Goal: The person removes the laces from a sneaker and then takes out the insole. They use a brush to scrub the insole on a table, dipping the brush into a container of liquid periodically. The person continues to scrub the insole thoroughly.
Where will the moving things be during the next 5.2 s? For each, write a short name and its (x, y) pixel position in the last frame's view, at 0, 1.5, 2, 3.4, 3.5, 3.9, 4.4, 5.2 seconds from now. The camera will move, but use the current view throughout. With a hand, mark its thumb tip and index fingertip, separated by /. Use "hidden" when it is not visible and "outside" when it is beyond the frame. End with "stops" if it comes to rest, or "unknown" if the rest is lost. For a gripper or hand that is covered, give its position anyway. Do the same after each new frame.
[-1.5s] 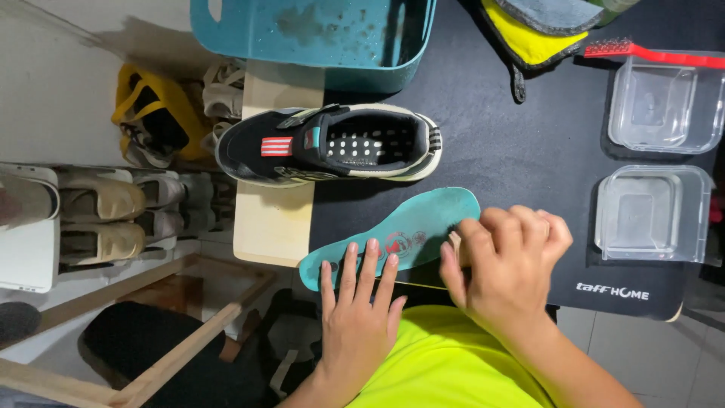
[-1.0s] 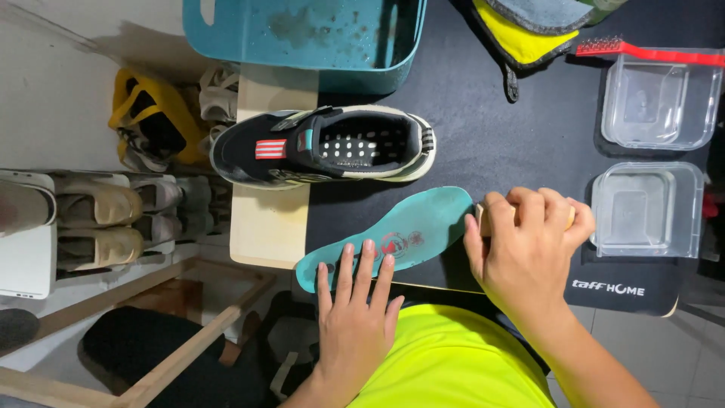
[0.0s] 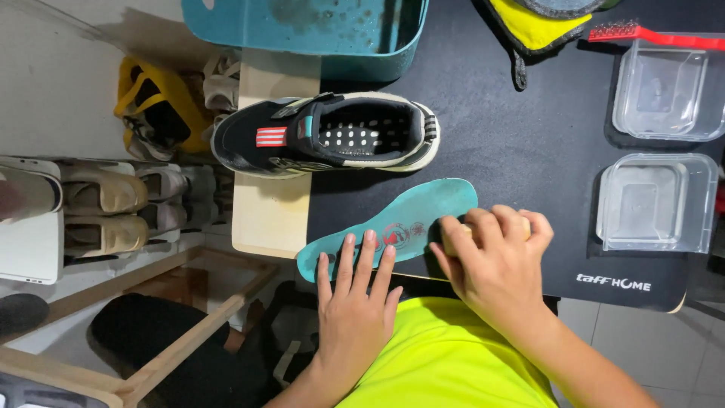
teal insole: (397, 232) (401, 221) (401, 225) (399, 216) (399, 216) (401, 214) (402, 207) (409, 214)
wooden scrub brush: (481, 230) (518, 223) (520, 220) (475, 182) (476, 182) (523, 211) (487, 209) (487, 218)
left hand: (400, 289)/(394, 248) (428, 245)/(430, 247) (329, 223)/(335, 226) (415, 251)/(402, 228) (417, 252)/(402, 228) (407, 245)/(402, 228) (416, 234)/(416, 220) (417, 244)/(407, 220)
right hand: (434, 238)/(448, 223) (476, 232)/(469, 206) (475, 232)/(469, 204) (467, 182)/(483, 153) (468, 182)/(485, 152) (494, 213)/(530, 173) (465, 217)/(475, 179) (474, 232)/(473, 195)

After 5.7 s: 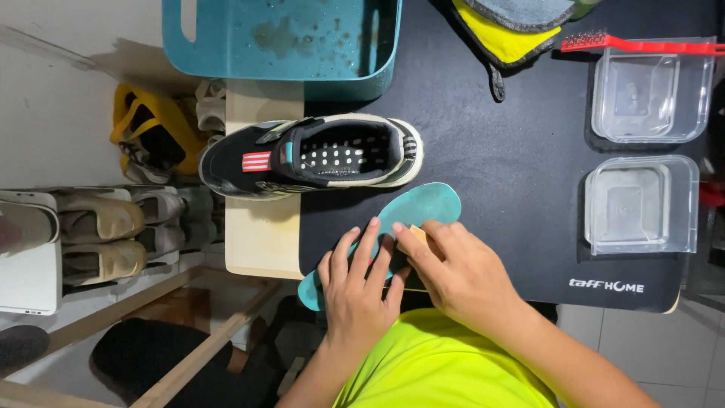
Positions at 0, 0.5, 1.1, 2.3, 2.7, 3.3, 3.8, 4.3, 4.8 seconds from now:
teal insole: (391, 224) (394, 220) (390, 243) (396, 264) (409, 252) (405, 257) (391, 270) (395, 267) (401, 263)
wooden scrub brush: (419, 241) (375, 253) (404, 239) (401, 252) (473, 175) (434, 204) (414, 249) (424, 247) (491, 154)
left hand: (398, 267)/(389, 240) (388, 264)/(359, 229) (326, 276)/(315, 279) (341, 284)/(345, 276) (342, 285)/(346, 275) (341, 284)/(347, 273) (332, 286)/(339, 276) (331, 286)/(336, 276) (319, 288)/(325, 275)
right hand: (414, 252)/(398, 228) (378, 262)/(370, 229) (395, 249)/(403, 218) (415, 248)/(386, 227) (488, 181)/(453, 166) (459, 202)/(422, 186) (421, 251)/(388, 246) (448, 247)/(408, 230) (487, 164)/(486, 128)

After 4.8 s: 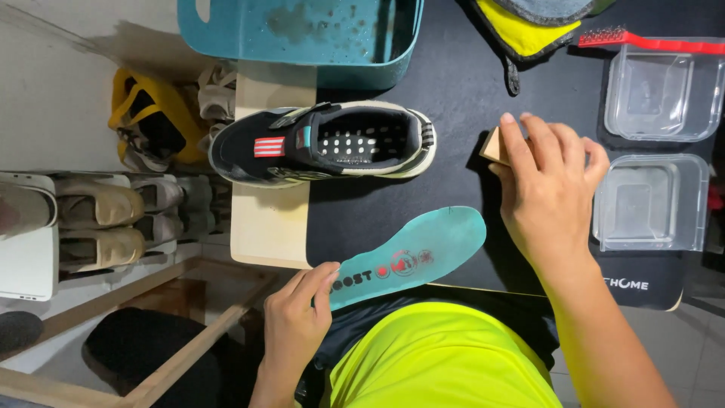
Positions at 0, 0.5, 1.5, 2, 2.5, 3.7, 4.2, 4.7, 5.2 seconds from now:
teal insole: (408, 258) (405, 265) (421, 255) (428, 230) (428, 242) stops
wooden scrub brush: (504, 150) (529, 162) stops
black sneaker without laces: (323, 143) (323, 143) (323, 143) (323, 143) (323, 143) (323, 143) (341, 146) (348, 218) (371, 241)
left hand: (330, 279)/(336, 266) (328, 280)/(337, 271) (345, 264)/(354, 256) (373, 236)/(363, 218) (440, 290)/(446, 283) (314, 259)/(267, 246) (291, 209)/(295, 104) (289, 217)/(294, 162) (343, 265)/(342, 170)
right hand: (504, 158)/(507, 122) (460, 220)/(458, 217) (516, 196)/(510, 204) (535, 211)/(529, 216) (441, 284)/(422, 292) (490, 373)/(472, 341) (438, 229)/(469, 161) (421, 296)/(456, 230) (428, 327)/(463, 254)

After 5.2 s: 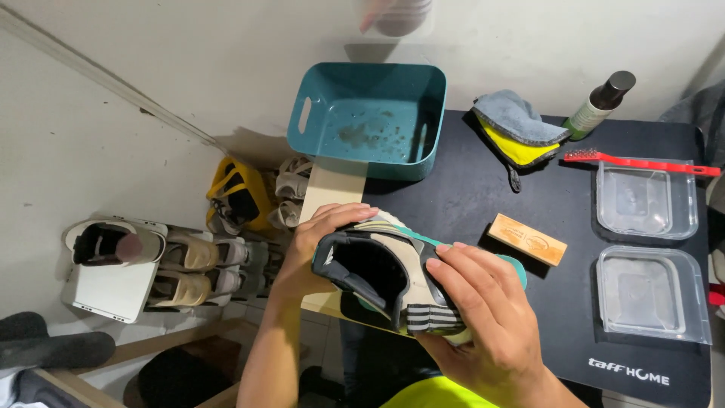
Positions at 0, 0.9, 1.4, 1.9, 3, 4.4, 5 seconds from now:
wooden scrub brush: (527, 240) (527, 240) (527, 240) (505, 236) (658, 188) (688, 200) (692, 201)
black sneaker without laces: (385, 270) (388, 263) (378, 217) (376, 212) (371, 207) stops
left hand: (362, 273)/(370, 218) (373, 270)/(377, 216) (362, 242)/(350, 183) (362, 239)/(349, 178) (404, 265)/(399, 258) stops
right hand: (411, 317)/(432, 265) (404, 317)/(436, 248) (442, 268)/(460, 221) (507, 247)/(501, 217) (648, 193)/(661, 167) (668, 204)/(685, 170) (672, 200)/(697, 170)

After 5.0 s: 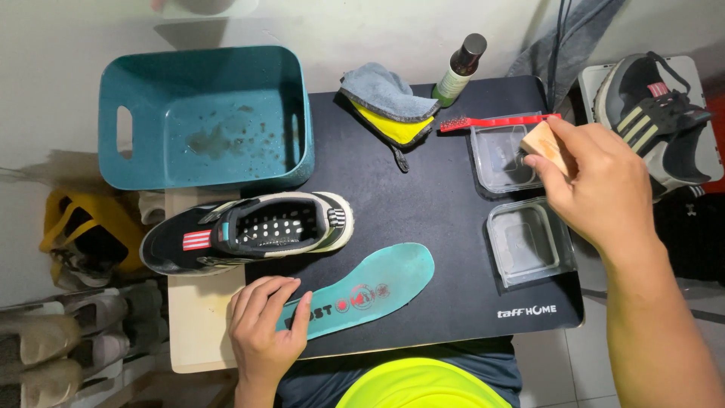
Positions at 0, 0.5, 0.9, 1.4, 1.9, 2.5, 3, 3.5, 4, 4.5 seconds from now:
wooden scrub brush: (548, 150) (570, 228) (538, 245) (571, 242) (562, 246) (550, 247) (547, 252) stops
right hand: (536, 157)/(550, 124) (554, 228)/(570, 197) (532, 251)/(542, 223) (563, 241)/(579, 212) (550, 248)/(569, 218) (539, 250)/(554, 225) (535, 253)/(549, 232) (533, 254)/(554, 232) stops

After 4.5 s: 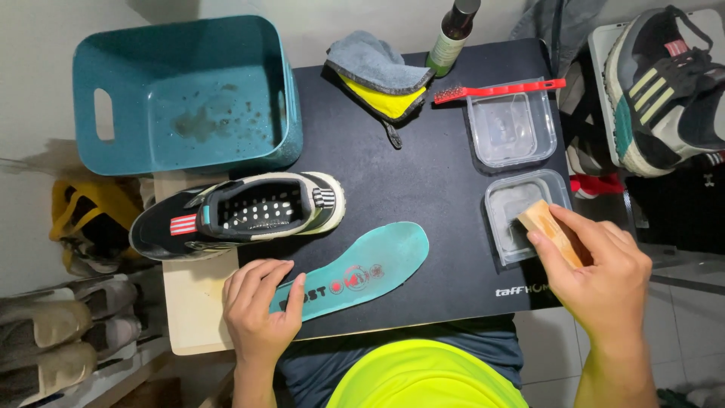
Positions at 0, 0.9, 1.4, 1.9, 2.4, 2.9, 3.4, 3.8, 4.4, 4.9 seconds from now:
teal insole: (349, 277) (381, 285) (366, 276) (369, 272) (369, 272) (363, 272) (365, 280) (357, 262) (352, 275) (343, 278)
wooden scrub brush: (551, 233) (552, 240) (542, 235) (545, 236) (547, 232) (539, 233) (422, 268) (345, 284) (369, 233) (376, 244)
left hand: (298, 273)/(292, 268) (333, 294)/(325, 290) (319, 260)/(312, 243) (338, 248)/(308, 222) (318, 244)/(306, 231) (314, 264)/(303, 259) (313, 317)/(316, 318) (326, 318)/(317, 313) (322, 322)/(313, 320) (312, 329)/(305, 329)
right hand: (535, 233)/(555, 211) (542, 235)/(564, 212) (531, 230)/(555, 207) (534, 230)/(558, 208) (537, 226)/(560, 203) (531, 236)/(556, 206) (427, 283)/(428, 251) (364, 282)/(336, 274) (386, 235)/(357, 220) (395, 244)/(367, 231)

